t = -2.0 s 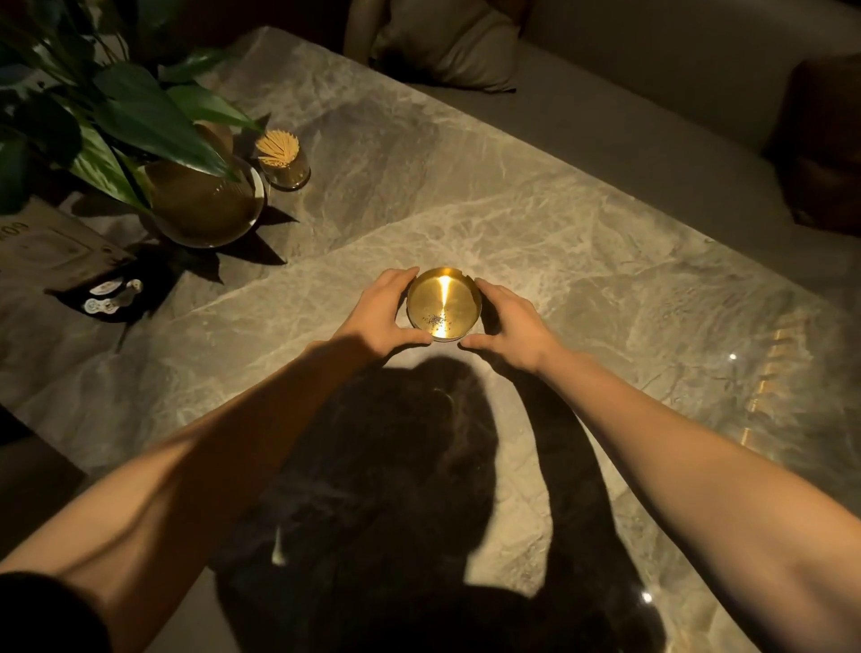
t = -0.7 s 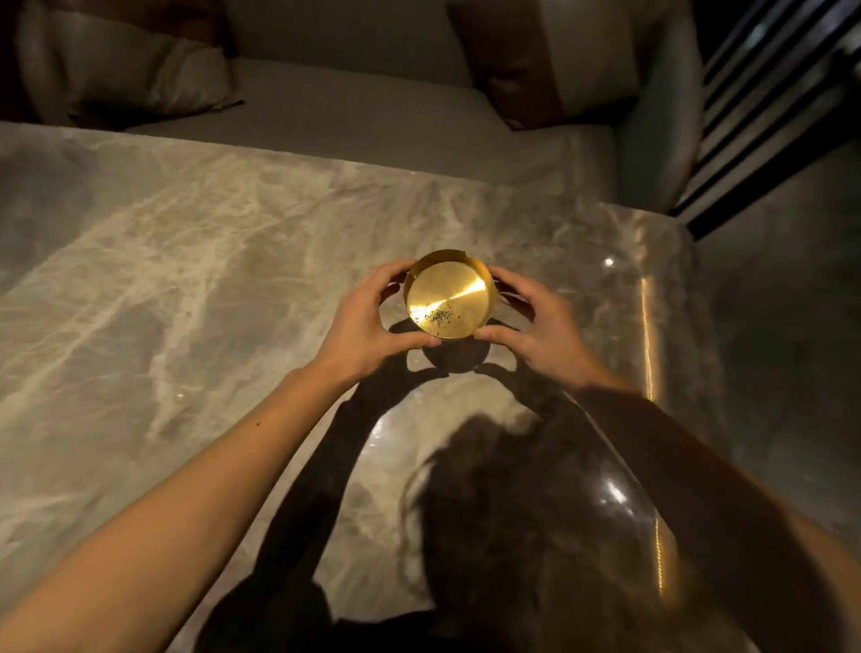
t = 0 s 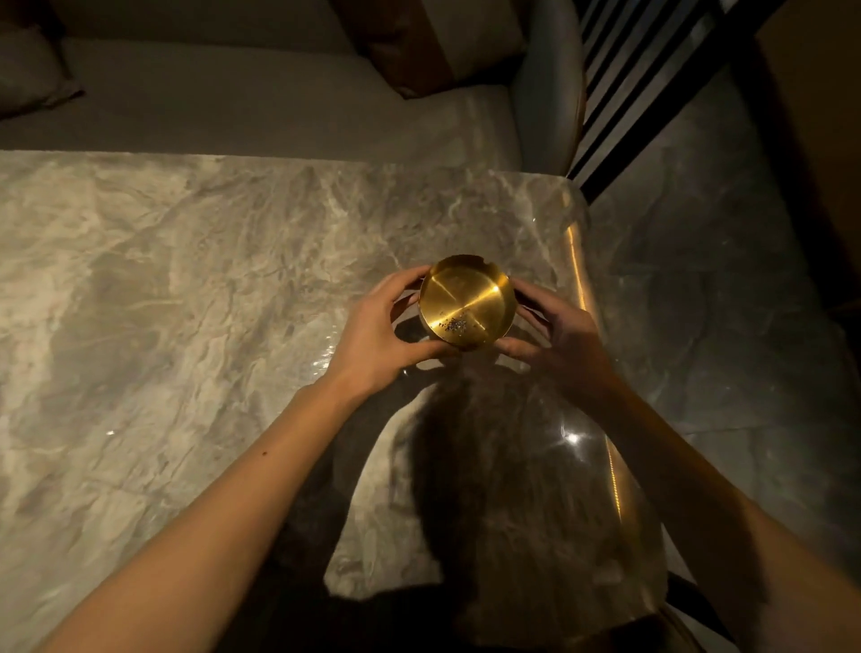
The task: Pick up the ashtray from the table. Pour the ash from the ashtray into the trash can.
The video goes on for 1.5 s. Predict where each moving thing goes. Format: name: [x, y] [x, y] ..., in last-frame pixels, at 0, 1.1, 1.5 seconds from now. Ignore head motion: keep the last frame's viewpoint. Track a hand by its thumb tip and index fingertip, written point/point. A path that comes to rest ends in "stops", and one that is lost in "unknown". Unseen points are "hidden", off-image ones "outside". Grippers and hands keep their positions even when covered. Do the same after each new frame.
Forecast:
round gold metal ashtray: [467, 302] [703, 327] [701, 343]
left hand: [463, 352]/[441, 272] [692, 364]/[658, 307] [702, 370]/[662, 324]
right hand: [499, 349]/[511, 283] [728, 355]/[722, 316] [726, 366]/[714, 337]

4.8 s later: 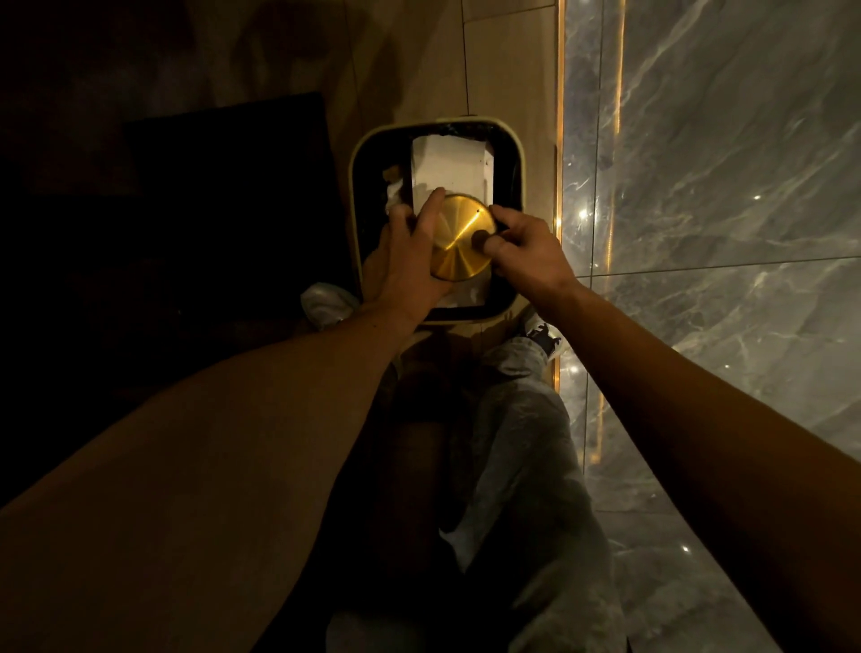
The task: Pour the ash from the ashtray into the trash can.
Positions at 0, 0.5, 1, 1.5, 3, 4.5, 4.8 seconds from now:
round gold metal ashtray: [461, 237] [456, 242] [448, 240] [448, 233] [451, 242] [471, 223] [482, 220]
left hand: [464, 281]/[435, 192] [462, 290]/[435, 198] [473, 283]/[434, 207] [478, 276]/[441, 206] [478, 283]/[438, 214] [457, 189]/[456, 210] [443, 164]/[452, 167]
right hand: [480, 237]/[472, 218] [484, 244]/[486, 207] [464, 249]/[454, 194] [466, 242]/[460, 190] [463, 245]/[459, 191] [517, 211]/[501, 194] [537, 205]/[527, 186]

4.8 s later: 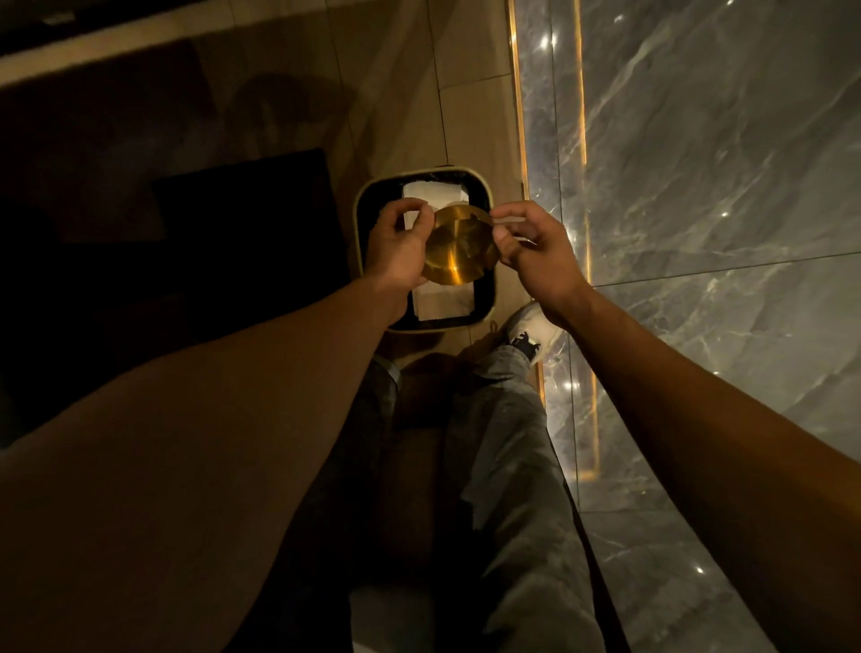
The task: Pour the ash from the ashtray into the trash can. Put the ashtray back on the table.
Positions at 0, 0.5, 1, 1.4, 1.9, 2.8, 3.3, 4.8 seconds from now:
round gold metal ashtray: [459, 244] [520, 232] [500, 194] hidden hidden hidden hidden outside
left hand: [428, 206]/[434, 208] [535, 290]/[483, 174] unknown
right hand: [498, 231]/[490, 218] [590, 197]/[569, 184] [825, 140]/[684, 49] unknown

